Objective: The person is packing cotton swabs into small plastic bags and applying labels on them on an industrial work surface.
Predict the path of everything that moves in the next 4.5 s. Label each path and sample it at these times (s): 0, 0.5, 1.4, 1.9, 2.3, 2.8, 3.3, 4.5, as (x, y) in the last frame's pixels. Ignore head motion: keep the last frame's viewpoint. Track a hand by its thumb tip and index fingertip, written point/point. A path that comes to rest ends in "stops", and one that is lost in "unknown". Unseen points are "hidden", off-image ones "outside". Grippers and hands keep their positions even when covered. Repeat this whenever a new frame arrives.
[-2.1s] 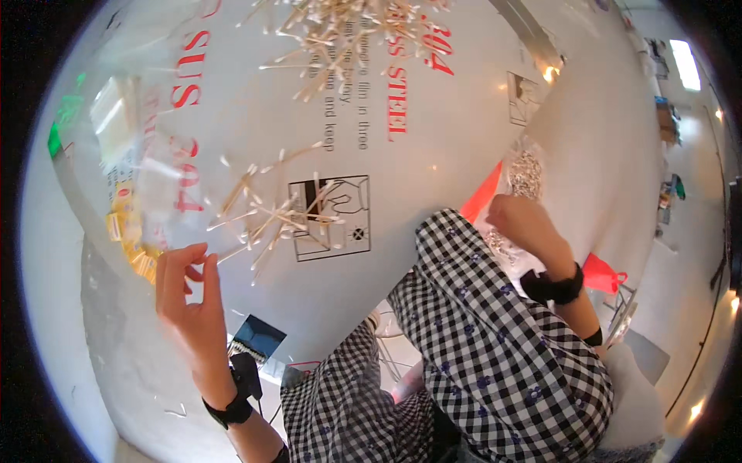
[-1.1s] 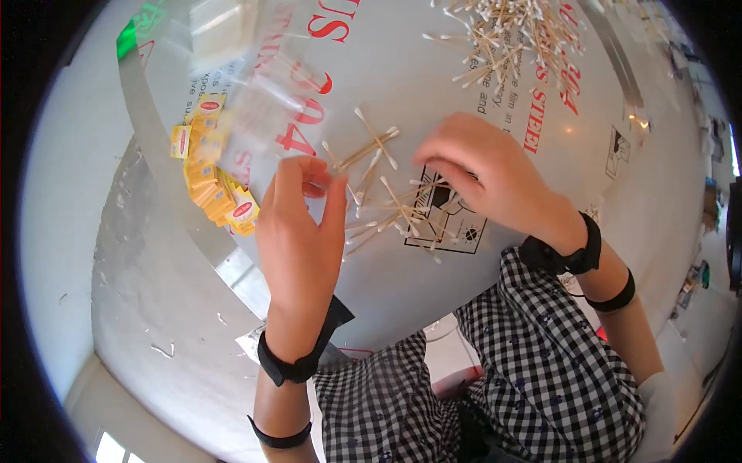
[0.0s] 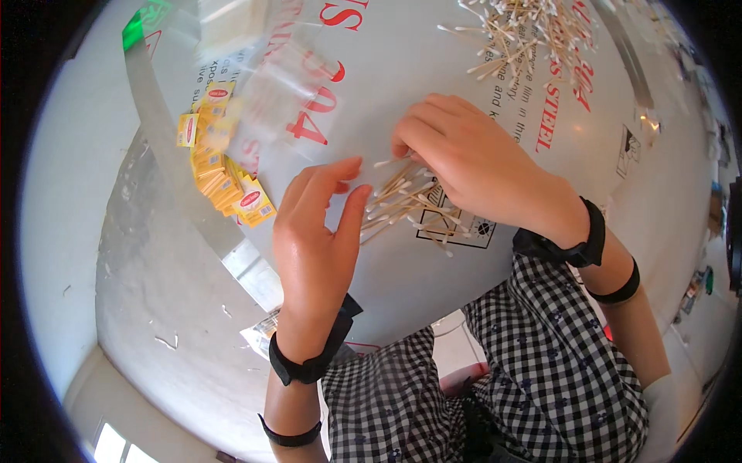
bunch of cotton swabs: (401, 199) (408, 205) (404, 192) (380, 194) (407, 187) (423, 168) (407, 148) (395, 169)
left hand: (357, 189)/(353, 169) (378, 204)/(383, 190) (380, 214)/(386, 197) (361, 215)/(364, 209) (405, 219)/(414, 207) (454, 214)/(404, 133) (451, 196)/(380, 110) (339, 179)/(348, 161)
right hand: (428, 161)/(417, 153) (435, 192)/(424, 183) (441, 234)/(435, 202) (479, 169)/(472, 159) (443, 175)/(433, 170) (585, 168)/(582, 159) (517, 170)/(515, 162) (439, 108)/(429, 99)

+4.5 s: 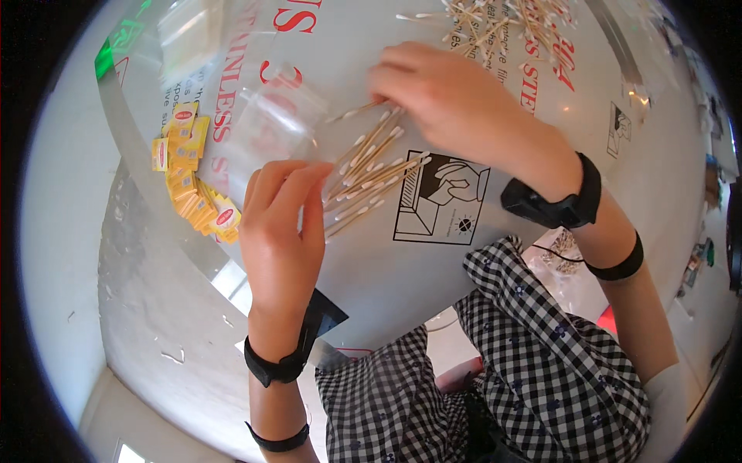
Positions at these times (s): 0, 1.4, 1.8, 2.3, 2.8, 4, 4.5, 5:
bunch of cotton swabs: (364, 174) (371, 181) (376, 183) (368, 196) stops
left hand: (308, 190)/(315, 171) (433, 218)/(353, 137) (429, 228)/(359, 156) (311, 250)/(300, 232) (311, 237)/(304, 230) (176, 299)/(160, 274) (355, 350)/(343, 346) (391, 281)/(387, 282)
right hand: (404, 105)/(392, 97) (469, 147)/(455, 134) (431, 129)/(418, 105) (455, 125)/(453, 122) (403, 109)/(389, 104) (401, 293)/(379, 292) (391, 301)/(385, 299) (438, 227)/(432, 217)

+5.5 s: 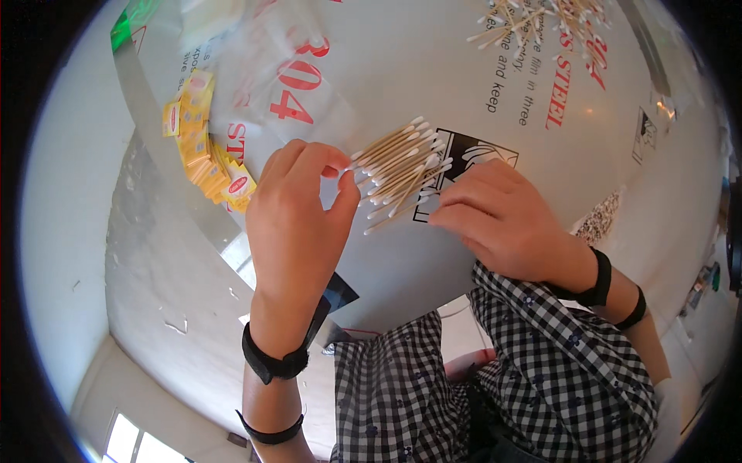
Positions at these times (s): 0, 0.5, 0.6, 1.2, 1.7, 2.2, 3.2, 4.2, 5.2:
bunch of cotton swabs: (400, 168) (400, 168) (400, 168) (406, 161) (407, 163) (407, 163) (415, 166) (409, 175) (399, 171)
left hand: (339, 179)/(335, 169) (343, 178)/(336, 171) (345, 191)/(339, 184) (405, 205)/(398, 203) (396, 249)/(397, 250) (353, 198)/(342, 159) (441, 204)/(346, 130) (477, 218)/(389, 139) (365, 226)/(311, 145)
right hand: (461, 229)/(444, 220) (447, 217)/(437, 201) (448, 206)/(441, 183) (600, 251)/(603, 246) (493, 201)/(486, 190) (458, 227)/(459, 216) (457, 96)/(444, 70) (497, 130)/(466, 84) (462, 155)/(405, 98)

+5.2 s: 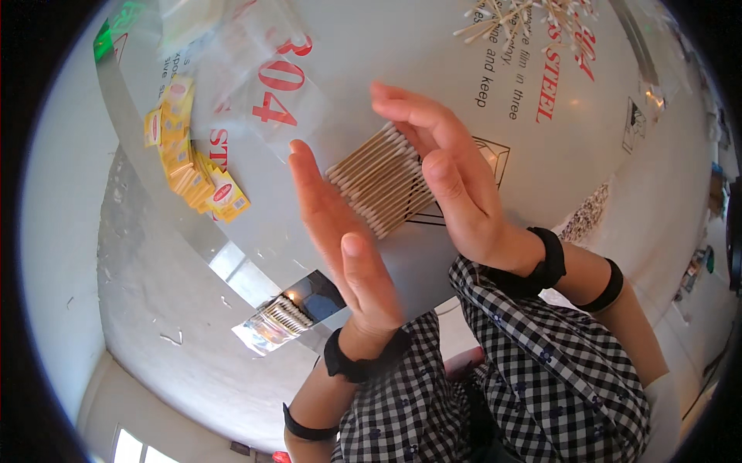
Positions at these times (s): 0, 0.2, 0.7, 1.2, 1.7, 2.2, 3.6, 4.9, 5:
bunch of cotton swabs: (378, 178) (376, 181) (380, 179) hidden hidden hidden hidden (392, 202) (391, 201)
small bunch of cotton swabs: hidden hidden hidden hidden hidden hidden (376, 150) (393, 94) (357, 121)
left hand: (344, 238)/(287, 154) (322, 229)/(270, 148) (443, 229)/(353, 157) unknown
right hand: (443, 159)/(382, 100) (439, 150)/(378, 92) (497, 118)/(472, 66) (451, 189)/(456, 195) (454, 186)/(449, 188) (451, 183)/(443, 183) (442, 170)/(420, 157) (442, 109)/(431, 98) (453, 131)/(437, 119)

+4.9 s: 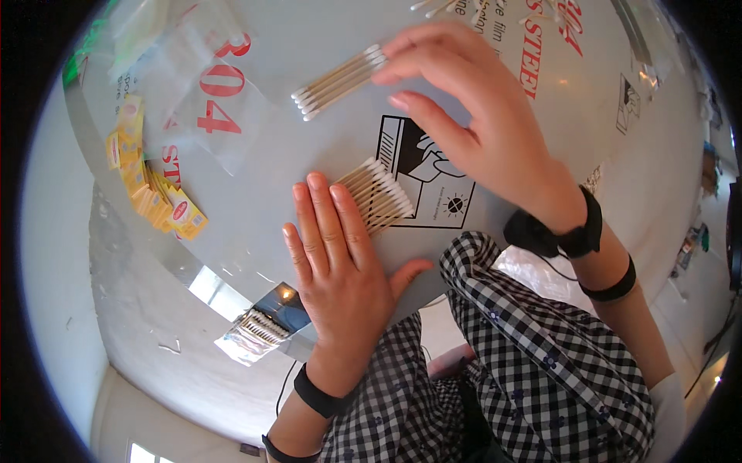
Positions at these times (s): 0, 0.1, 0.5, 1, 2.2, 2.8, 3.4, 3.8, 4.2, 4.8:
bunch of cotton swabs: (362, 201) (362, 200) (366, 194) (328, 214) (291, 299) (302, 291) (304, 288) (303, 288) (302, 291) (287, 302)
small bunch of cotton swabs: (339, 82) (265, 154) stops
left hand: (431, 256)/(333, 185) (430, 255)/(332, 183) (427, 252)/(336, 180) (390, 238)/(306, 193) (243, 365)/(218, 287) (262, 376)/(245, 362) (267, 309)/(250, 305) (271, 295)/(253, 296) (271, 293)/(253, 296) (255, 316)/(240, 320)
right hand: (407, 93)/(392, 81) (422, 118)/(402, 105) (529, 145)/(516, 124) outside/(435, 438) (275, 245)/(225, 222) (274, 247)/(229, 223) (271, 242)/(234, 215) (268, 247)/(234, 214) (267, 250)/(233, 216) (281, 244)/(228, 228)

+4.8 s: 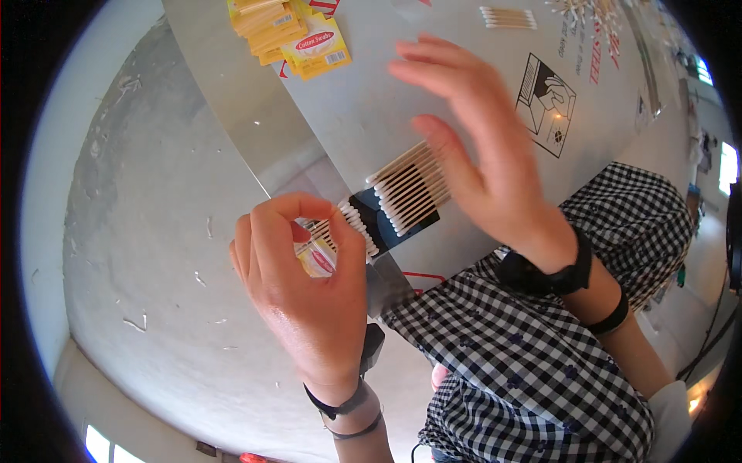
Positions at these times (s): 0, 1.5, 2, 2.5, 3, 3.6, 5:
bunch of cotton swabs: (410, 190) (410, 178) (397, 182) (388, 187) (406, 179) (405, 191) (410, 187)
single cotton swab: (399, 162) (439, 130) hidden hidden hidden hidden hidden
left hand: (331, 224)/(317, 218) (483, 213)/(388, 140) (467, 217)/(377, 150) (460, 220)/(371, 154) (472, 219)/(383, 148) (475, 233)/(344, 178) (256, 330)/(226, 231)
right hand: (418, 121)/(394, 66) (480, 120)/(482, 110) (625, 180)/(626, 173) (578, 110)/(575, 106) (516, 34)/(521, 32) (422, 162)/(409, 147) (388, 148)/(352, 91)

